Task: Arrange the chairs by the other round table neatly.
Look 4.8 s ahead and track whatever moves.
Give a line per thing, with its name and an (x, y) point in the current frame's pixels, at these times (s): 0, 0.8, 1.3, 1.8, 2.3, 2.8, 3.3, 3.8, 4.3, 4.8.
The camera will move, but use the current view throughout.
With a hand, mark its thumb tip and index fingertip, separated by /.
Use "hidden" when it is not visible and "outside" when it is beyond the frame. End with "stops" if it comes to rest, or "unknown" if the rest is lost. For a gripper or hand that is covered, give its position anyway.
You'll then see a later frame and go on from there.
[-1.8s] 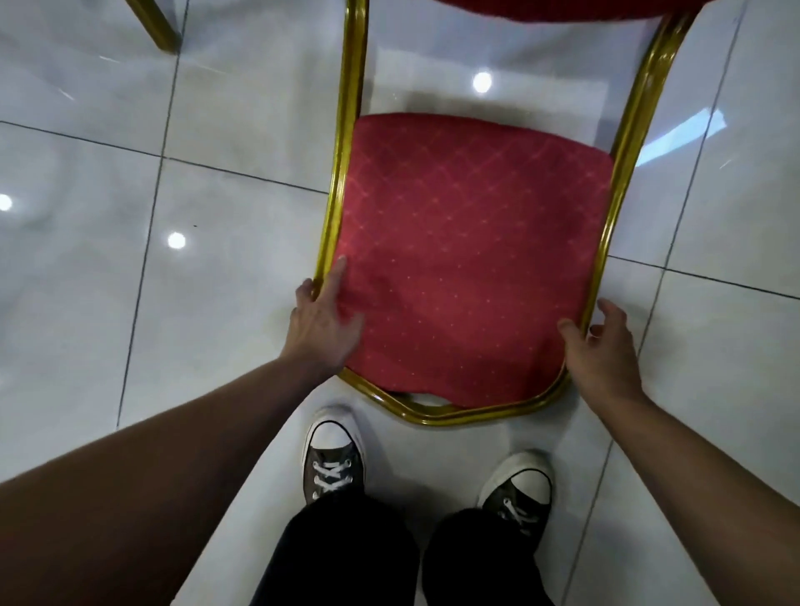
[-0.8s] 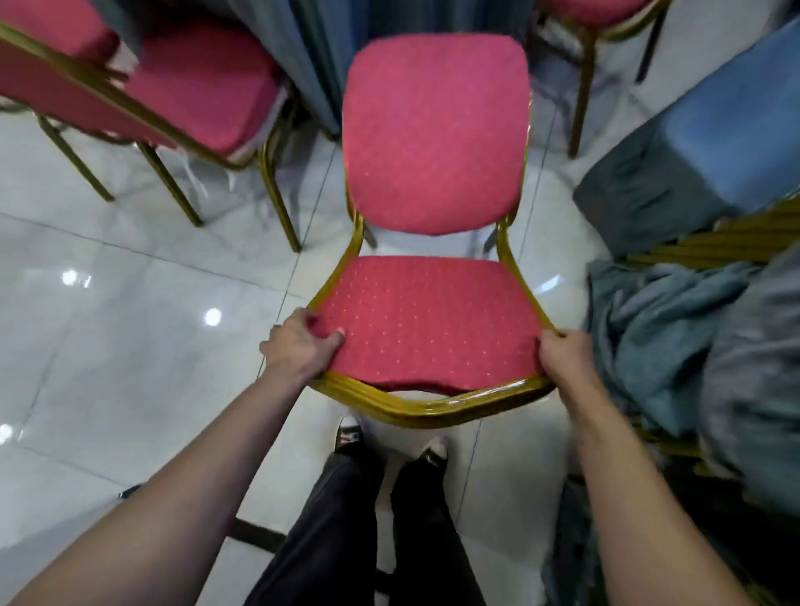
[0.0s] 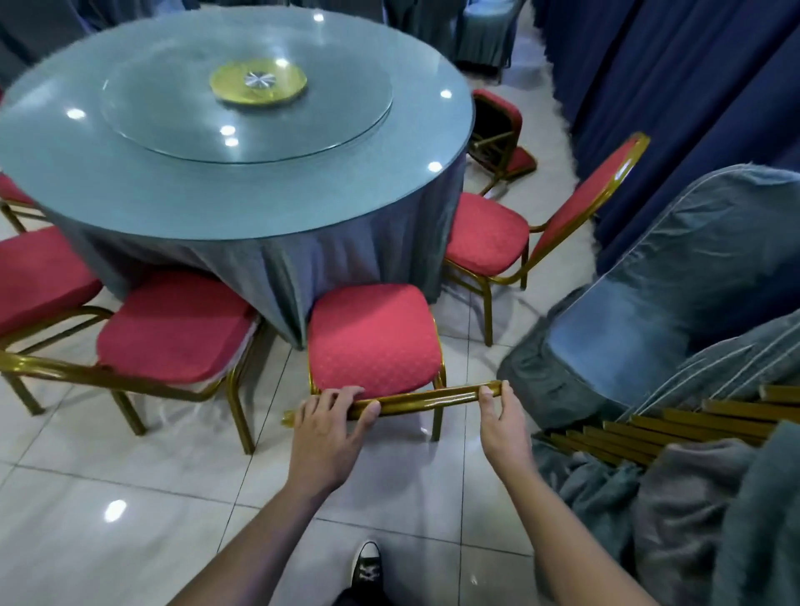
red banquet chair with gold frame: (378, 362) (361, 308) (357, 317) stops
left hand: (373, 402)/(365, 394) (372, 265)/(360, 261) (495, 216)/(492, 209) (542, 145)/(543, 142) (537, 113)/(538, 111) (542, 103)/(543, 101) (555, 75)/(549, 80) (553, 51)/(543, 57) (560, 46)/(556, 47) (604, 30)/(601, 26)
right hand: (485, 387)/(503, 380) (457, 263)/(475, 254) (540, 195)/(539, 184) (586, 113)/(582, 106) (572, 90)/(569, 83) (576, 82)/(573, 76) (563, 70)/(556, 63) (545, 63)/(534, 59) (565, 54)/(556, 50) (607, 40)/(598, 38)

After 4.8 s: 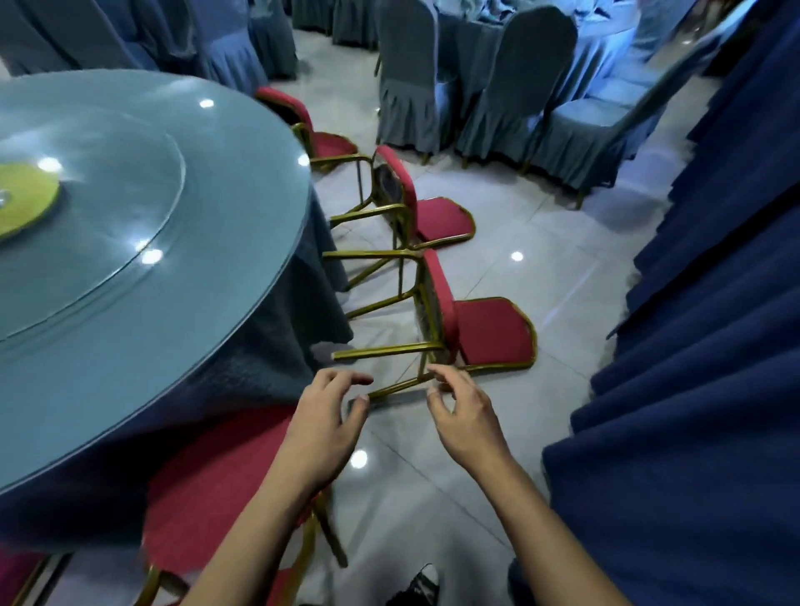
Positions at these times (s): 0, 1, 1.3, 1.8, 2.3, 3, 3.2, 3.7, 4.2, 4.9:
red banquet chair with gold frame: (448, 322) (448, 322) (448, 322) (448, 322) (448, 322) (448, 322) (448, 322) (473, 333) (518, 277) (519, 210)
left hand: (368, 393)/(376, 376) (567, 210)/(570, 207) (552, 164)/(553, 161) (565, 158)/(560, 156) (563, 176)/(554, 174) (590, 274)/(577, 275) (559, 314)/(549, 318) (519, 348)/(513, 361) (580, 299)/(572, 314) (589, 185)/(576, 205)
right hand: (432, 387)/(427, 365) (598, 210)/(591, 199) (586, 170)/(576, 164) (559, 145)/(547, 143) (552, 161)/(539, 159) (554, 244)/(543, 247) (527, 280)/(516, 281) (492, 302)/(492, 301) (541, 246)/(534, 245) (556, 147)/(536, 161)

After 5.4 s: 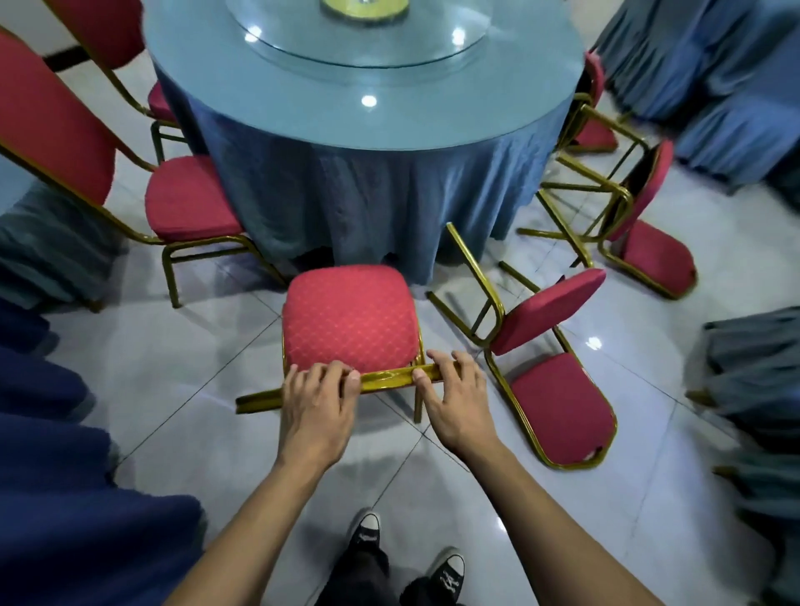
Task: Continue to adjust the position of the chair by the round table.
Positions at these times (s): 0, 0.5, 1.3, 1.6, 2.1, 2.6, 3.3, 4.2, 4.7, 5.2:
red banquet chair with gold frame: (350, 344) (289, 351) stops
red banquet chair with gold frame: (544, 350) (544, 350) (544, 350) (544, 350) (544, 350) (523, 389) (561, 372) (554, 274) (538, 260) (531, 258)
left hand: (352, 372)/(350, 383) (611, 408)/(607, 398) outside outside (690, 412)/(680, 400) (561, 441)/(544, 428) (653, 437)/(622, 427) (796, 263)/(747, 254) (780, 204)/(755, 210) outside
right hand: (420, 371)/(429, 352) (640, 406)/(641, 382) outside outside (729, 387)/(718, 378) (615, 409)/(616, 400) (706, 384)/(711, 390) (797, 240)/(776, 231) (779, 203)/(757, 199) outside

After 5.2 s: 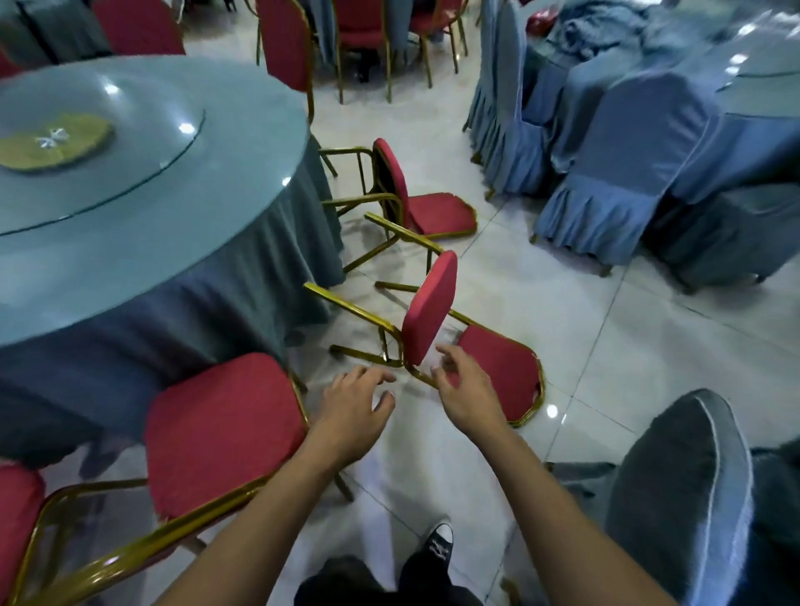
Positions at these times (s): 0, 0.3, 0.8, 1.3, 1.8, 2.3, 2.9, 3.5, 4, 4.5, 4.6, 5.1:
red banquet chair with gold frame: (448, 327) (448, 327) (448, 327) (448, 327) (448, 327) (448, 327) (458, 370) (460, 334) (441, 282) (394, 259) (378, 258) (367, 264)
left hand: (390, 386)/(395, 373) (467, 323)/(469, 317) (517, 204)/(519, 202) (497, 158)/(497, 158) (510, 182)/(505, 183) (554, 298)/(543, 294) (502, 403)/(485, 409) (535, 351)/(515, 363) (545, 259)/(538, 270) (509, 171)/(487, 179) (487, 173)/(466, 174) (462, 142)/(451, 148)
right hand: (436, 364)/(436, 347) (511, 317)/(508, 303) (549, 212)/(546, 205) (520, 159)/(514, 153) (512, 171)/(502, 171) (539, 256)/(529, 257) (509, 342)/(511, 339) (538, 290)/(533, 289) (548, 188)/(548, 195) (500, 154)/(485, 148) (484, 152)/(468, 142) (468, 131)/(451, 125)

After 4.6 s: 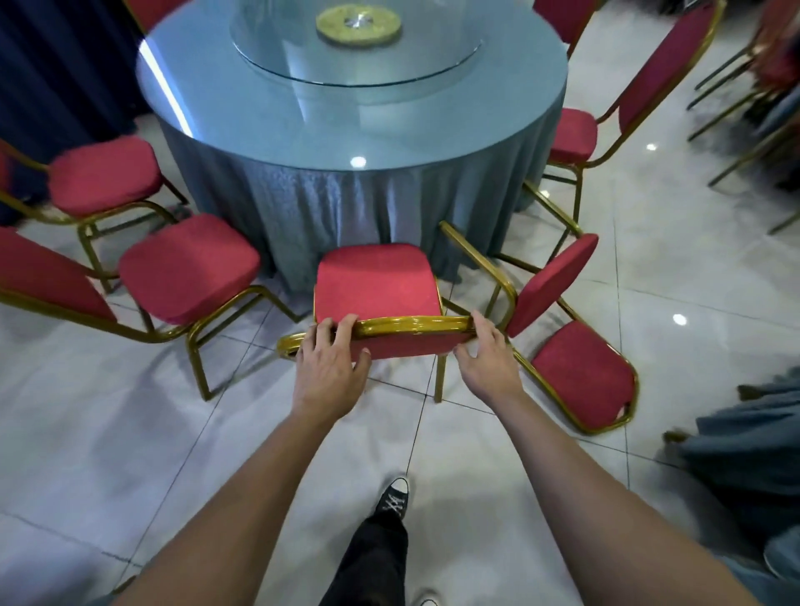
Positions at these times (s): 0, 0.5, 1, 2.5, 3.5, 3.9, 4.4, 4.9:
red banquet chair with gold frame: (378, 306) (377, 302) (361, 319) stops
red banquet chair with gold frame: (556, 319) (556, 319) (556, 319) (549, 362) (603, 288) (592, 263) (566, 232) (547, 217)
left hand: (365, 350)/(351, 320) (415, 294)/(404, 285) (631, 302)/(627, 289) (593, 408)/(593, 391) (751, 327)/(718, 317) (714, 258)/(693, 265) (685, 200)/(650, 209) (671, 156)/(620, 163)
right hand: (457, 341)/(475, 311) (479, 300)/(484, 273) (672, 316)/(673, 294) (628, 411)/(636, 414) (782, 314)/outside (759, 246)/(752, 248) (738, 196)/(729, 175) (703, 166)/(702, 136)

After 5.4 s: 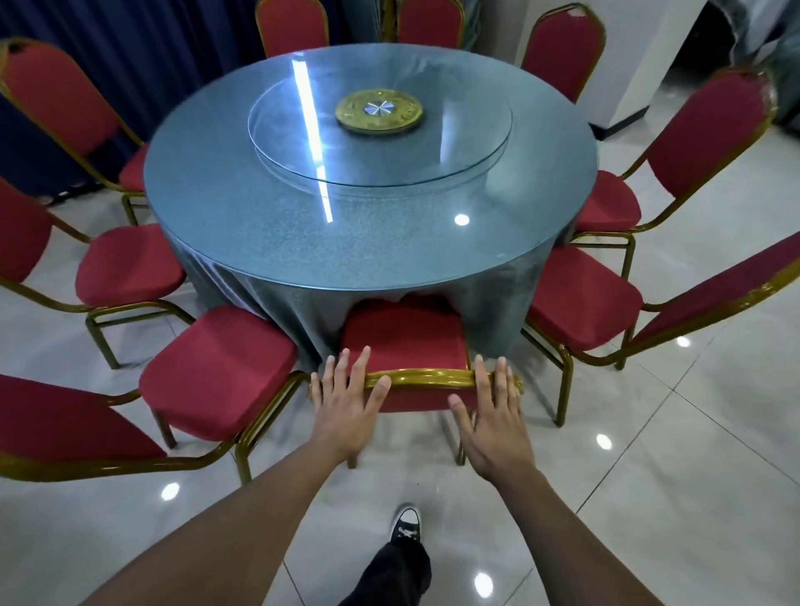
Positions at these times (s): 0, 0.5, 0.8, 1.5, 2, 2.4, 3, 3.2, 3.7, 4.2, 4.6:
red banquet chair with gold frame: (406, 365) (420, 334) (426, 327) (417, 337) stops
red banquet chair with gold frame: (625, 306) (625, 306) (625, 306) (625, 306) (625, 306) (625, 306) (626, 297) (623, 300) (589, 269) (582, 260) (577, 251)
left hand: (384, 378)/(366, 348) (405, 306)/(386, 288) (407, 286)/(389, 273) (583, 281)/(579, 271) (791, 294)/(781, 285) outside outside/(790, 236) outside/(789, 238) (776, 206)/(743, 195) (758, 189)/(727, 180) (751, 175)/(717, 170)
right hand: (454, 397)/(483, 358) (463, 324)/(487, 289) (464, 305)/(485, 271) (626, 293)/(634, 265) outside outside outside outside (783, 201)/(769, 174) (764, 183)/(753, 154) (750, 174)/(738, 144)

